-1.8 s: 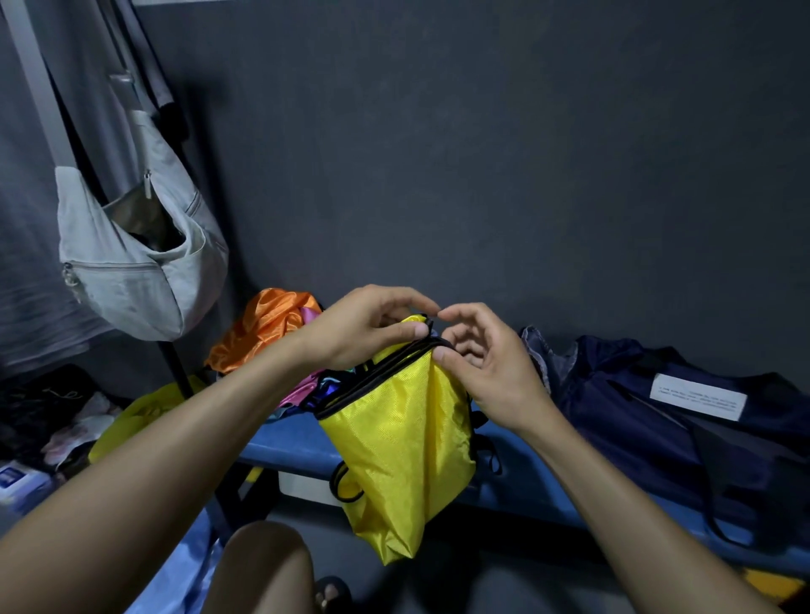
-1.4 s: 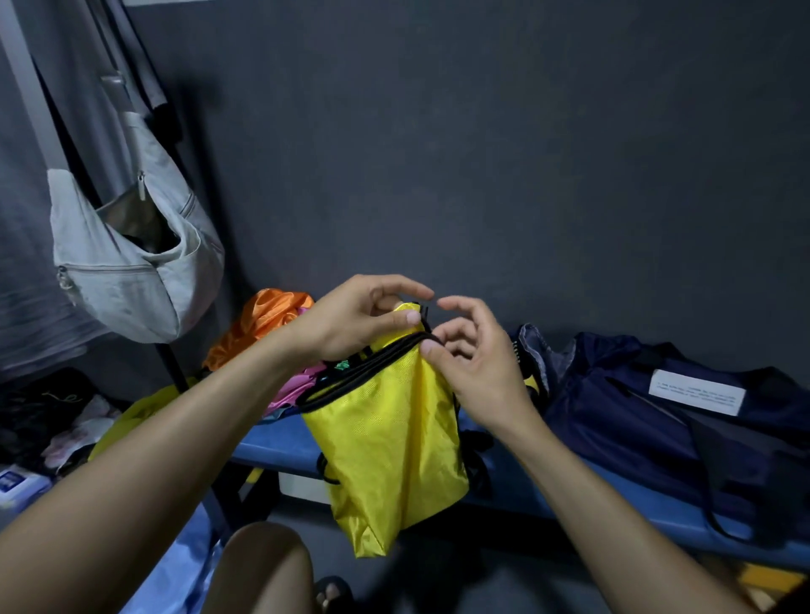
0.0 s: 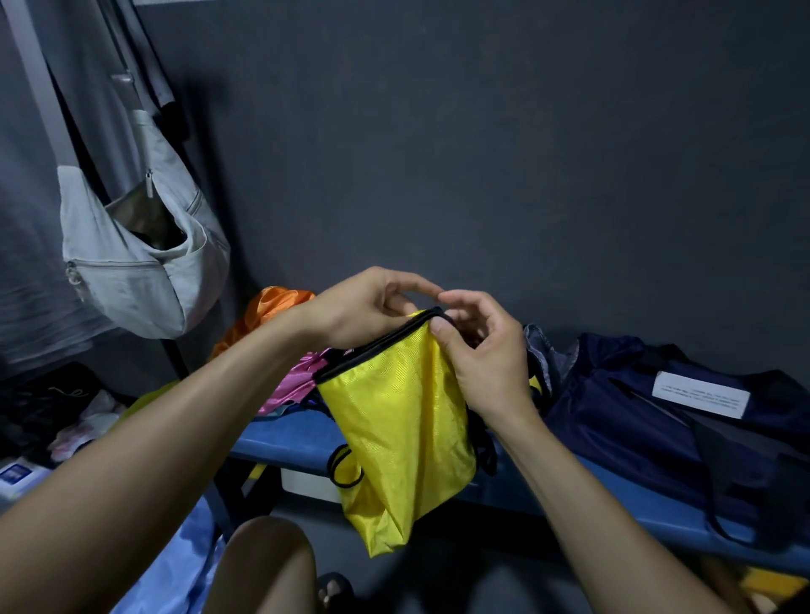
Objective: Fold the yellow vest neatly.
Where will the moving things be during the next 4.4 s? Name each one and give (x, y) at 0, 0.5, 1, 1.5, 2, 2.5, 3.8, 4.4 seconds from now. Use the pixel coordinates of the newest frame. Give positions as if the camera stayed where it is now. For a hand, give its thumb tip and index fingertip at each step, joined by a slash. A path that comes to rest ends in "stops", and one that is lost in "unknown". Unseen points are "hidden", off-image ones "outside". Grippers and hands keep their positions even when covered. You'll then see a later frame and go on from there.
yellow vest with black trim: (396, 424) (405, 411) (456, 339) (490, 322) (453, 358) (437, 329) (450, 282) (454, 329)
left hand: (424, 318)/(447, 298) (430, 302)/(465, 269) (363, 366)/(372, 351) (443, 407)/(435, 421) (378, 370)/(372, 400) (354, 379)/(363, 378) (469, 352)/(432, 325) (383, 317)/(372, 314)
right hand: (433, 321)/(440, 300) (435, 308)/(432, 326) (475, 230)/(473, 248) (533, 204)/(532, 223) (524, 257)/(527, 279) (504, 226)/(511, 251) (491, 194)/(495, 189) (540, 255)/(539, 255)

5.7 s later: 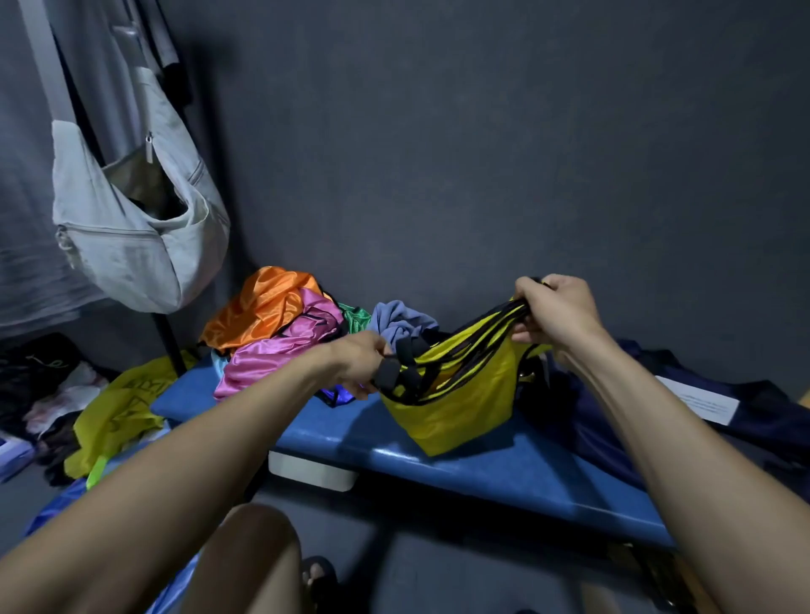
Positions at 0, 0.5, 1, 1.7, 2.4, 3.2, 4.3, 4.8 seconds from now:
yellow vest with black trim: (458, 380) (475, 365) (463, 369) (458, 371) (481, 358) (487, 352) (494, 355) (493, 331)
left hand: (385, 374)/(388, 372) (413, 383)/(414, 387) (391, 375)/(388, 381) (399, 374)/(397, 377) (415, 376)/(425, 370) (439, 357)/(419, 390) (436, 381)/(440, 363) (461, 353)/(415, 333)
right hand: (517, 295)/(526, 297) (535, 283)/(551, 287) (525, 305)/(547, 312) (515, 299)/(534, 318) (506, 267)/(527, 271) (520, 258)/(535, 266) (521, 258)/(539, 269) (515, 240)/(545, 249)

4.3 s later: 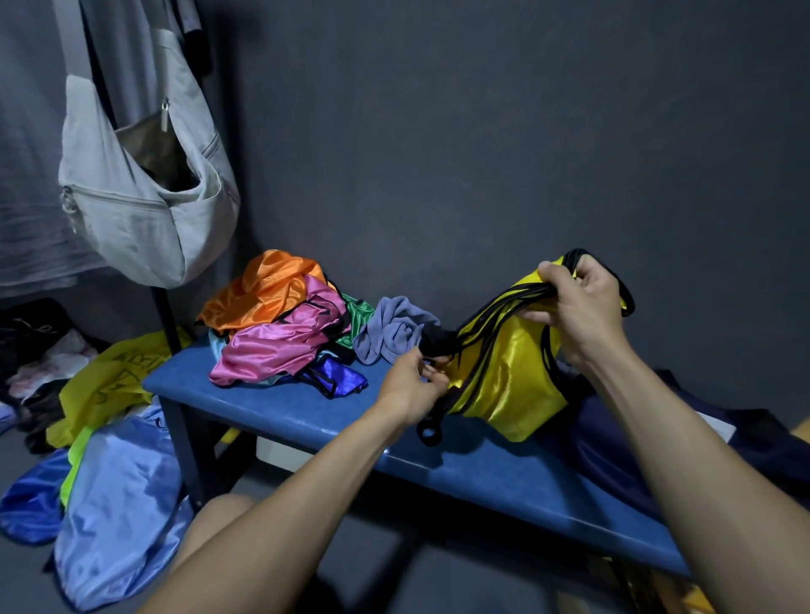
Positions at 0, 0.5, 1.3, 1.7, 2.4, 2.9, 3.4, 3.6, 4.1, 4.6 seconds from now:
yellow vest with black trim: (504, 361) (505, 337) (483, 345) (441, 323) (429, 387) (430, 392) (428, 409) (432, 414) (426, 419) (419, 420)
left hand: (441, 382)/(446, 364) (469, 356)/(423, 331) (421, 360)/(424, 349) (366, 330)/(376, 320) (396, 455)/(391, 417) (407, 421)/(412, 413) (359, 424)/(378, 410) (386, 408)/(400, 404) (412, 418)/(411, 389) (362, 372)/(348, 371)
right hand: (542, 265)/(560, 278) (538, 246)/(569, 258) (538, 271)/(564, 278) (508, 339)/(526, 349) (488, 417)/(507, 424) (491, 425)/(497, 444) (477, 460)/(497, 484) (502, 415)/(526, 435) (490, 408)/(501, 421) (493, 424)/(516, 406)

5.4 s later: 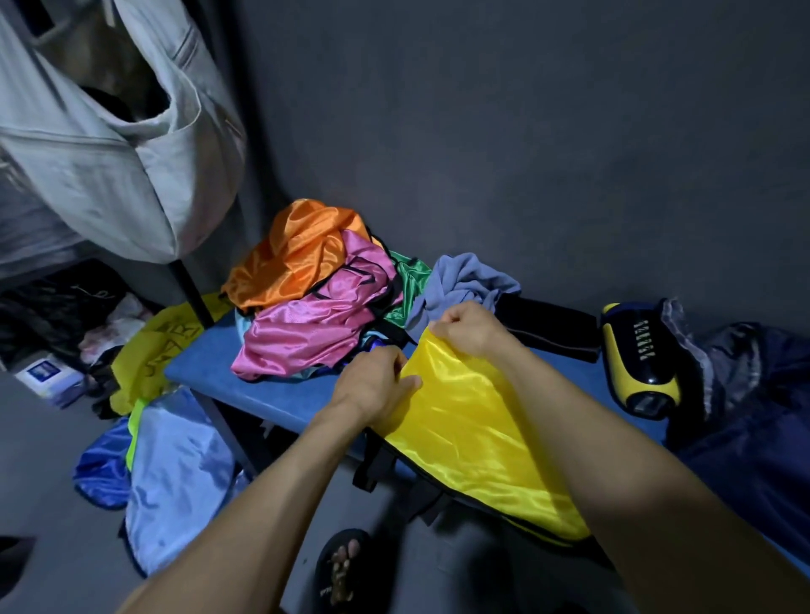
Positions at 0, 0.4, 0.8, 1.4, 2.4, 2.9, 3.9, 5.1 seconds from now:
yellow vest with black trim: (478, 437) (480, 436) (494, 439) (509, 443) (589, 349) (610, 295) (555, 483) (535, 419)
left hand: (421, 377)/(399, 375) (420, 386)/(394, 391) (418, 391)/(391, 402) (452, 387)/(459, 391) (512, 239)/(503, 240) (504, 276)/(496, 257) (464, 463)/(457, 468) (476, 402)/(452, 330)
right hand: (432, 325)/(456, 332) (441, 314)/(453, 323) (532, 430)/(527, 388) (481, 351)/(472, 311) (673, 223)/(649, 212) (681, 304)/(709, 300) (630, 592)/(619, 529) (603, 409)/(616, 436)

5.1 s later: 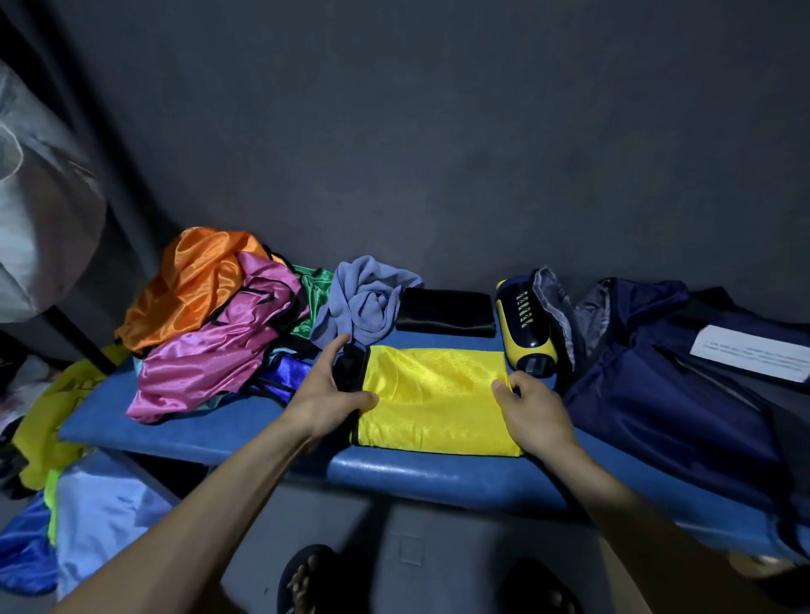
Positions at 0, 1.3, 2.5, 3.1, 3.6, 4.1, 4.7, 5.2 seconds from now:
yellow vest with black trim: (437, 400) (430, 405) (446, 414) (430, 425) (431, 423) (434, 421) (428, 423) (436, 418)
left hand: (379, 396)/(351, 333) (367, 395)/(368, 371) (418, 450)/(417, 455) (377, 374)/(363, 394) (399, 349)/(400, 356) (403, 343)/(400, 353) (380, 414)/(398, 412) (360, 488)/(424, 447)
right hand: (495, 378)/(508, 400) (446, 459)/(455, 388) (430, 313)/(444, 330) (456, 363)/(463, 362) (463, 352)/(470, 360) (477, 348)/(464, 346) (439, 416)/(427, 393) (474, 517)/(424, 466)

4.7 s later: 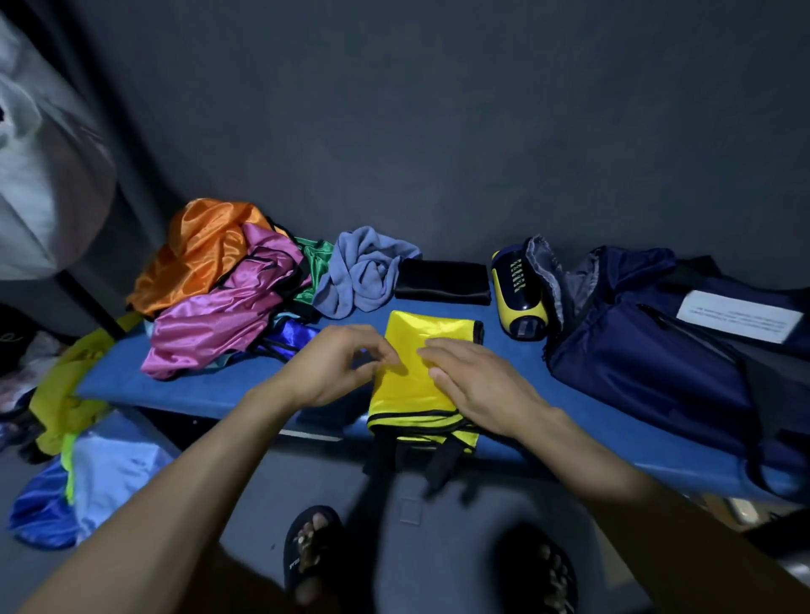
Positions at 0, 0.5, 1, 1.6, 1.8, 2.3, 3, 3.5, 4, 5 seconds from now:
yellow vest with black trim: (424, 377) (431, 374) (433, 379) (435, 384) (435, 382) (431, 382) (430, 379) (430, 401) (429, 386) (429, 376)
left hand: (379, 368)/(396, 365) (360, 438)/(420, 398) (393, 458)/(409, 433) (410, 412)/(393, 417) (410, 401)/(403, 390) (417, 410)/(404, 398) (397, 424)/(405, 403) (399, 407)/(406, 410) (393, 349)/(374, 383) (409, 349)/(393, 341)
right hand: (434, 370)/(423, 352) (466, 465)/(420, 417) (462, 449)/(438, 414) (458, 420)/(464, 434) (456, 410)/(457, 413) (453, 406)/(453, 399) (460, 442)/(449, 403) (461, 429)/(467, 432) (460, 352)/(477, 381) (467, 344)/(475, 362)

